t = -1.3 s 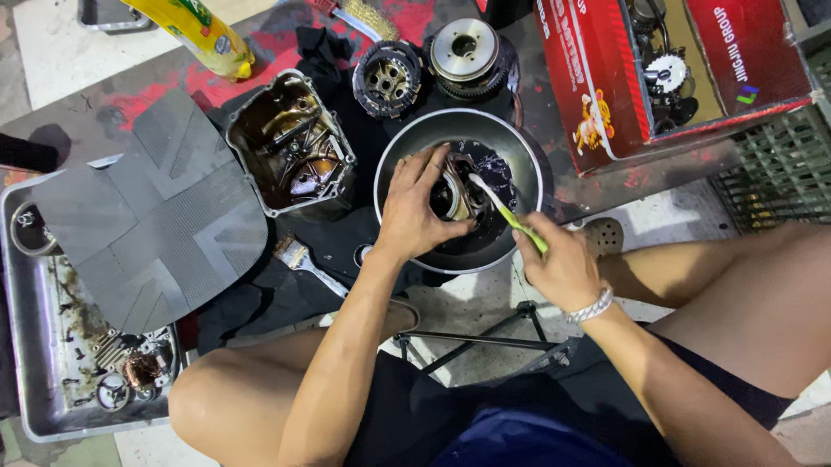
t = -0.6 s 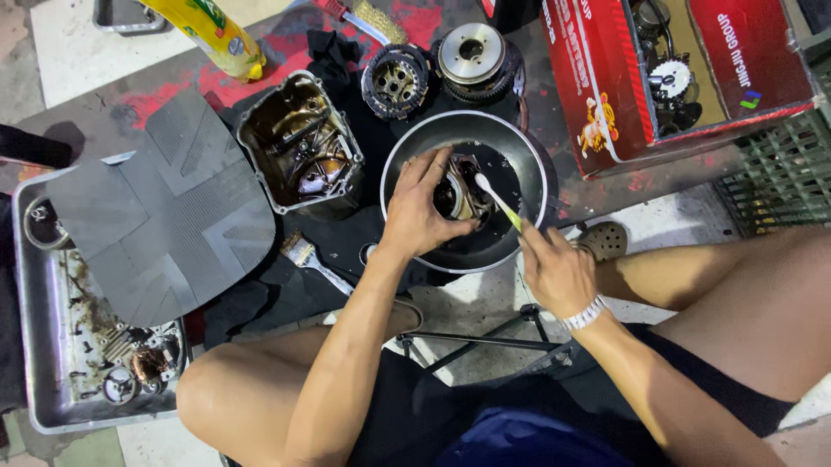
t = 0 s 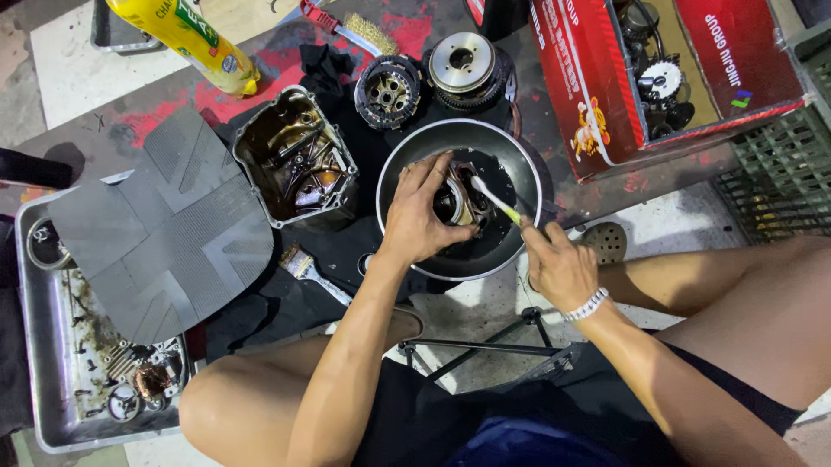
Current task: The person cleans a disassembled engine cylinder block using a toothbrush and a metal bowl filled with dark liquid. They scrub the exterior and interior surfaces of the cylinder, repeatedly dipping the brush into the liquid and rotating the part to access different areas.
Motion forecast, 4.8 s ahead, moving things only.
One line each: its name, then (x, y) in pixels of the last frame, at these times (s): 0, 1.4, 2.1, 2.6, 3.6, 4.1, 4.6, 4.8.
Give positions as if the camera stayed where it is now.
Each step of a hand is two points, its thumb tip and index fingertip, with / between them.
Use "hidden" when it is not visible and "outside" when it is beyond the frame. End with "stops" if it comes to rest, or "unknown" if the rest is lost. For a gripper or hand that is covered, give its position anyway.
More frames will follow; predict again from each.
green and white toothbrush: (510, 211) (528, 193) (520, 219) (509, 208) (555, 220) (551, 216) (543, 219) (540, 219)
finned metal engine cylinder block: (457, 200) (456, 201) (457, 199) (459, 202) (464, 205) (463, 194) (493, 206) (491, 204)
left hand: (471, 236)/(449, 154) (462, 238)/(453, 155) (463, 238)/(455, 154) (462, 237)/(449, 154) (463, 238)/(463, 154) (455, 230)/(516, 180) (492, 254)/(446, 196) (490, 248)/(446, 194)
right hand: (533, 248)/(523, 224) (556, 206)/(547, 189) (538, 240)/(537, 227) (520, 232)/(521, 214) (565, 247)/(571, 231) (561, 237)/(566, 228) (549, 236)/(553, 227) (548, 236)/(550, 229)

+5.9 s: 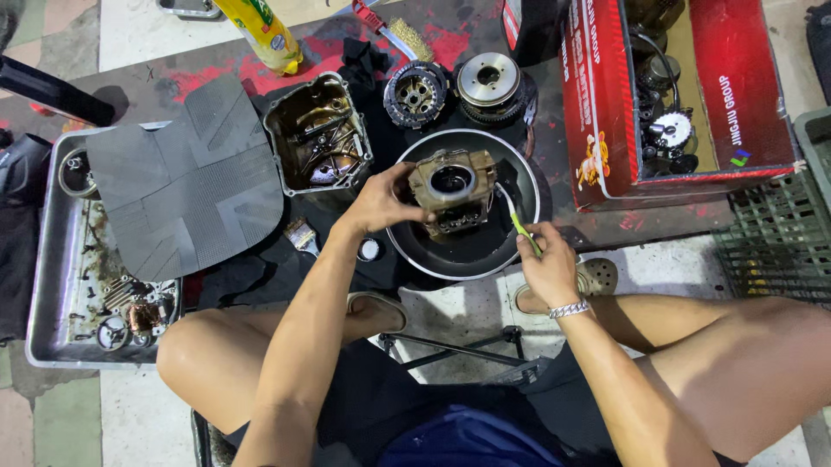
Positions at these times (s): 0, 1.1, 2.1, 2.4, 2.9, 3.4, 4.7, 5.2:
green and white toothbrush: (517, 223) (518, 220) (509, 206) (516, 207) (519, 210) (519, 229) (487, 209) (496, 224)
left hand: (428, 217)/(416, 165) (440, 218)/(423, 152) (444, 223)/(422, 169) (440, 214)/(420, 142) (444, 210)/(422, 139) (441, 214)/(426, 139) (456, 219)/(423, 179) (456, 214)/(424, 179)
right hand: (521, 236)/(529, 229) (520, 238)/(527, 231) (520, 232)/(524, 218) (524, 223)/(529, 208) (532, 225)/(531, 211) (531, 249)/(535, 246) (505, 242)/(502, 218) (503, 242)/(501, 223)

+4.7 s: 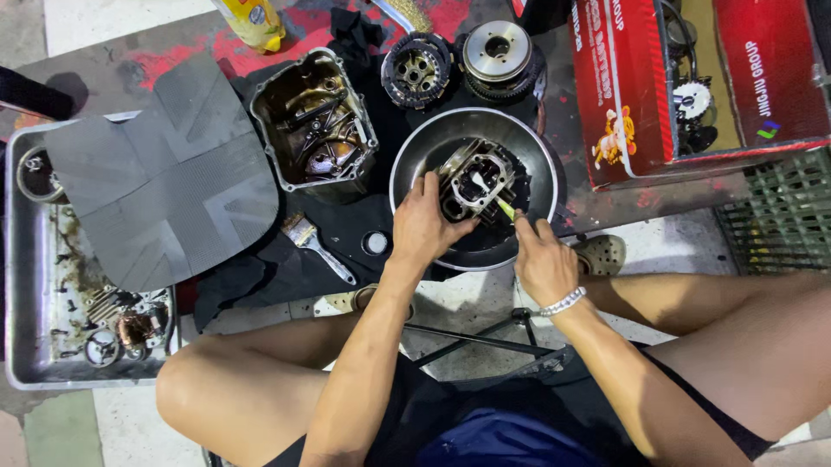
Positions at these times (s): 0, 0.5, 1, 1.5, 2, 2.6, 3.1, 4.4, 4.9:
green and white toothbrush: (506, 209) (519, 226) (533, 229) (547, 210) (524, 222) (524, 206) (493, 233) (510, 214) (514, 206)
finned metal engine cylinder block: (475, 182) (480, 178) (476, 176) (464, 207) (481, 184) (450, 174) stops
left hand: (476, 223)/(438, 181) (476, 218)/(438, 181) (474, 218)/(437, 174) (440, 193)/(440, 166) (473, 148)/(450, 120) (449, 178)/(426, 151) (450, 190)/(435, 159) (442, 176)/(430, 150) (442, 179)/(431, 151)
right hand: (528, 244)/(524, 219) (527, 246)/(524, 224) (548, 258)/(548, 241) (555, 232)/(561, 218) (523, 236)/(532, 230) (527, 228)/(533, 210) (498, 255)/(499, 236) (520, 233)/(515, 217) (525, 225)/(519, 211)

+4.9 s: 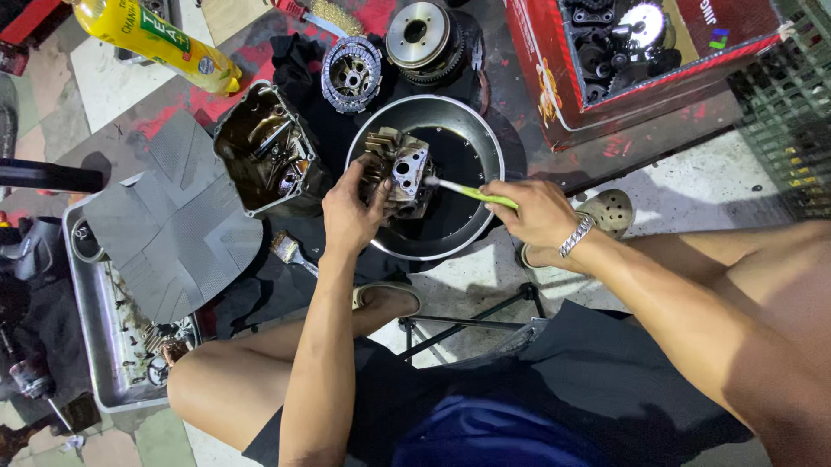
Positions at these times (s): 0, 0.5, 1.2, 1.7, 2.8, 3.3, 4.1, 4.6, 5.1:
green and white toothbrush: (473, 192) (489, 187) (440, 227) (438, 233) (435, 184) (443, 177) (446, 183) (471, 215) (455, 221)
finned metal engine cylinder block: (396, 173) (396, 177) (403, 184) (402, 179) (403, 175) (400, 176) (400, 169) (400, 172) (411, 184)
left hand: (387, 181)/(371, 157) (391, 192)/(373, 160) (403, 221)/(369, 176) (407, 220)/(376, 180) (411, 216)/(377, 179) (411, 215)/(377, 179) (411, 209)/(377, 176) (406, 220)/(377, 173) (423, 221)/(397, 184)
right hand: (486, 209)/(480, 195) (503, 216)/(504, 206) (457, 260)/(452, 231) (459, 274)/(452, 246) (446, 223)/(443, 194) (452, 215)/(452, 188) (458, 221)/(458, 196) (479, 234)/(486, 219) (455, 244)/(461, 230)

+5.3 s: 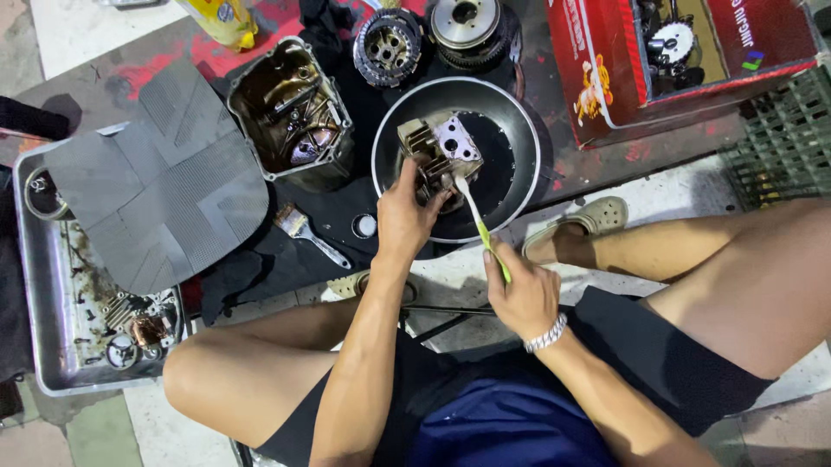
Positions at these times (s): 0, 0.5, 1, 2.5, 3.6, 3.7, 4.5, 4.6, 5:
green and white toothbrush: (482, 227) (488, 220) (480, 218) (486, 217) (493, 206) (482, 219) (541, 202) (532, 202) (535, 218)
finned metal engine cylinder block: (439, 153) (439, 149) (443, 147) (439, 147) (443, 143) (442, 144) (460, 154) (457, 162) (457, 163)
left hand: (448, 192)/(425, 156) (447, 186)/(425, 151) (447, 169)/(432, 151) (446, 167)/(430, 149) (444, 164)/(433, 144) (444, 165)/(432, 144) (421, 188)/(401, 154) (417, 183)/(397, 133) (432, 184)/(409, 144)
right hand: (486, 243)/(489, 227) (495, 252)/(498, 241) (483, 239)/(488, 230) (503, 245)/(494, 218) (514, 236)/(500, 212) (500, 240)/(498, 222) (545, 225)/(553, 218) (540, 224)/(548, 219) (543, 233)/(551, 227)

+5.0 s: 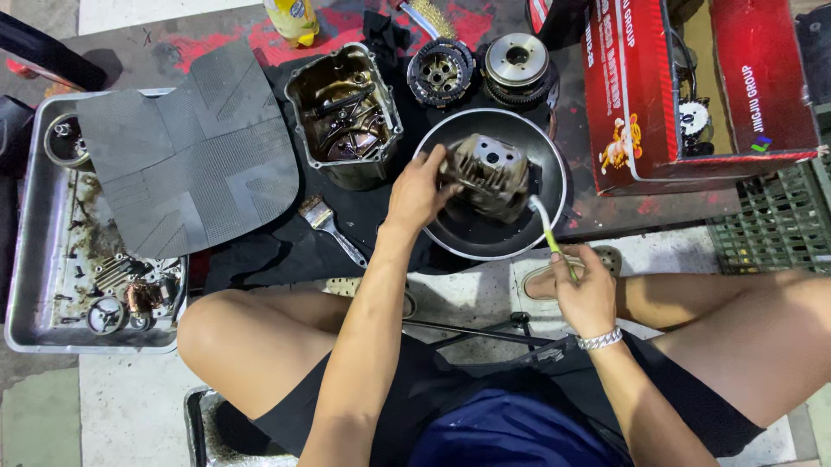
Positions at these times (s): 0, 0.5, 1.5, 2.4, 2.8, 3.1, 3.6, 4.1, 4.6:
green and white toothbrush: (551, 239) (557, 228) (496, 210) (509, 206) (508, 212) (508, 222) (520, 216) (513, 189) (506, 187)
finned metal engine cylinder block: (487, 175) (509, 171) (471, 188) (481, 184) stops
left hand: (460, 190)/(446, 149) (495, 199)/(488, 144) (469, 232)/(425, 174) (485, 229)/(442, 181) stops
right hand: (557, 254)/(563, 250) (558, 243)/(562, 243) (505, 237)/(506, 220) (515, 238)/(515, 225) (533, 241)/(530, 221) (532, 247)/(530, 228) (528, 238)/(528, 223) (522, 218)/(523, 206) (509, 212)/(510, 197)

